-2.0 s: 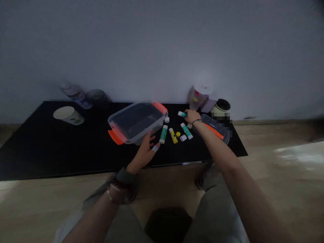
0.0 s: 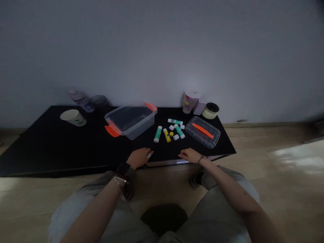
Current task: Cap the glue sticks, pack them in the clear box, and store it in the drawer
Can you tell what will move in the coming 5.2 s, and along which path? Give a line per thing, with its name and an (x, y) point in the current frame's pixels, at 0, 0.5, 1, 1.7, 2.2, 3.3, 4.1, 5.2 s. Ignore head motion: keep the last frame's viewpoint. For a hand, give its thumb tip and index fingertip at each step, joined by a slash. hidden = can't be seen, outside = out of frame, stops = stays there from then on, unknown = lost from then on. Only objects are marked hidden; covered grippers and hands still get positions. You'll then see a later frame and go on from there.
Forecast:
green glue stick: (180, 132) (180, 132) (180, 132) (180, 132) (180, 132) (180, 132) (178, 131) (166, 145)
white glue cap: (176, 137) (176, 137) (176, 137) (176, 137) (176, 137) (164, 139) (158, 137) (158, 145)
left hand: (152, 152)/(150, 154) (153, 155)/(150, 156) (130, 109)/(134, 131) (138, 121)/(143, 136) (140, 118)/(143, 136) (162, 136)/(164, 143) (160, 137)/(159, 137) unknown
right hand: (178, 156)/(181, 159) (176, 157)/(179, 155) (195, 106)/(186, 129) (185, 118)/(182, 133) (186, 115)/(183, 131) (166, 142)/(163, 137) (180, 135)/(183, 134) (170, 148)/(167, 140)

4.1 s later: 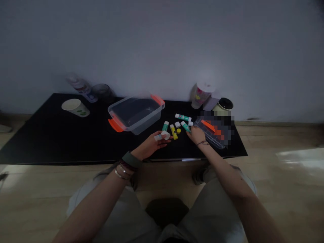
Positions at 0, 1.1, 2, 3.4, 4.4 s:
green glue stick: (186, 128) (173, 143) (168, 147) (173, 142) (134, 103)
white glue cap: (166, 136) (166, 143) (162, 146) (168, 136) (120, 90)
right hand: (187, 132)/(191, 130) (178, 146)/(174, 138) (170, 149)/(171, 146) (169, 146)/(173, 148) (162, 145)/(163, 146)

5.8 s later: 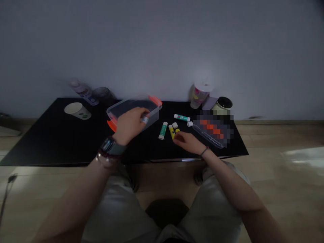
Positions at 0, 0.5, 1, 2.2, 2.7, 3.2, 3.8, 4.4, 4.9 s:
green glue stick: (163, 130) (163, 130) (163, 128) (171, 138) (178, 128) (167, 145) (166, 147) (171, 137) (169, 142)
white glue cap: (190, 124) (189, 124) (189, 130) (177, 133) (182, 118) (161, 143) (164, 137) (167, 131) (165, 137)
left hand: (148, 117)/(150, 113) (157, 135)/(158, 131) (167, 133)/(163, 129) (171, 142)/(172, 138) (166, 130)/(170, 132) (163, 125)/(172, 127) (168, 131)/(177, 134) (169, 130)/(170, 126) (170, 133)/(170, 137)
right hand: (174, 142)/(174, 141) (192, 125)/(189, 123) (190, 133)/(189, 129) (178, 127)/(177, 129) (174, 127)/(174, 125) (159, 152)/(165, 148) (166, 152)/(169, 149) (165, 140)/(167, 142) (164, 148)/(163, 142)

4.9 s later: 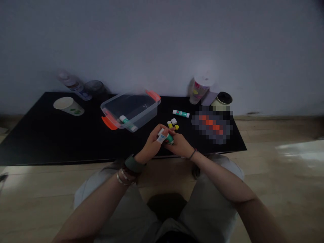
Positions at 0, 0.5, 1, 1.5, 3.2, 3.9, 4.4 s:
green glue stick: (169, 139) (170, 137) (171, 142) (172, 137) hidden (132, 120) (132, 120)
white glue cap: (164, 134) (165, 130) (167, 131) (167, 130) hidden (129, 114) (129, 114)
left hand: (169, 130)/(169, 134) (167, 127)/(171, 126) (167, 130)/(173, 128) (170, 130)/(173, 125) unknown
right hand: (163, 145)/(162, 139) (161, 143)/(168, 146) (160, 150)/(167, 148) (161, 145)/(169, 147) (168, 152)/(168, 146) (184, 120)/(183, 120) (186, 119)/(186, 113)

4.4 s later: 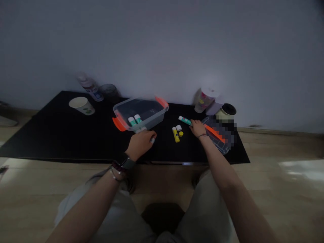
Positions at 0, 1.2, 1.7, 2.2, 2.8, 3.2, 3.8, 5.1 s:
green glue stick: (186, 121) (163, 133) (164, 133) (170, 138) (175, 145) (175, 147) (174, 145) (170, 142)
white glue cap: (179, 128) (179, 127) (178, 121) (183, 133) (181, 143) (181, 145) hidden (163, 134)
left hand: (152, 138)/(155, 138) (169, 131)/(166, 129) (169, 136)/(167, 128) (175, 142)/(175, 133) (177, 151)/(176, 144) (177, 153)/(178, 146) (173, 150)/(174, 142) (165, 134)/(170, 135)
right hand: (191, 127)/(190, 121) (179, 127)/(182, 126) (176, 124)/(179, 119) (181, 139)/(180, 130) (180, 143)/(181, 140) (178, 141)/(181, 145) (176, 138)/(176, 143) (164, 148)/(170, 151)

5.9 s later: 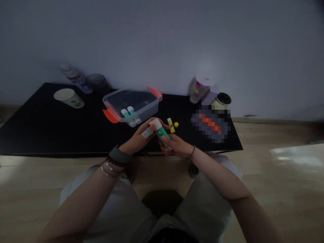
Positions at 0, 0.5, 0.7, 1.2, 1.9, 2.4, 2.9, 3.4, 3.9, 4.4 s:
green glue stick: (162, 134) (163, 131) (164, 128) (161, 126) (133, 89) (143, 110) (145, 115) (144, 106) stops
white glue cap: (156, 124) (156, 122) (154, 122) (151, 122) (121, 74) (141, 102) stops
yellow glue stick: (171, 126) (171, 126) (171, 126) (171, 126) (171, 126) (171, 126) (171, 126) (171, 126) (163, 121) (153, 122)
left hand: (156, 125)/(162, 124) (157, 123)/(161, 122) (159, 122)/(157, 123) (156, 118)/(154, 125) (127, 81)/(119, 75) (143, 104)/(137, 102) (145, 104)/(140, 100) (154, 124)/(155, 120) (161, 132)/(159, 131) (159, 120)/(156, 124)
right hand: (161, 136)/(161, 145) (155, 139)/(156, 136) (158, 133)/(164, 120) (162, 130)/(164, 116) (171, 135)/(175, 125) (174, 138)/(178, 128) (173, 138)/(176, 130) (173, 134)/(171, 128) (166, 132)/(163, 128) (168, 124)/(168, 118)

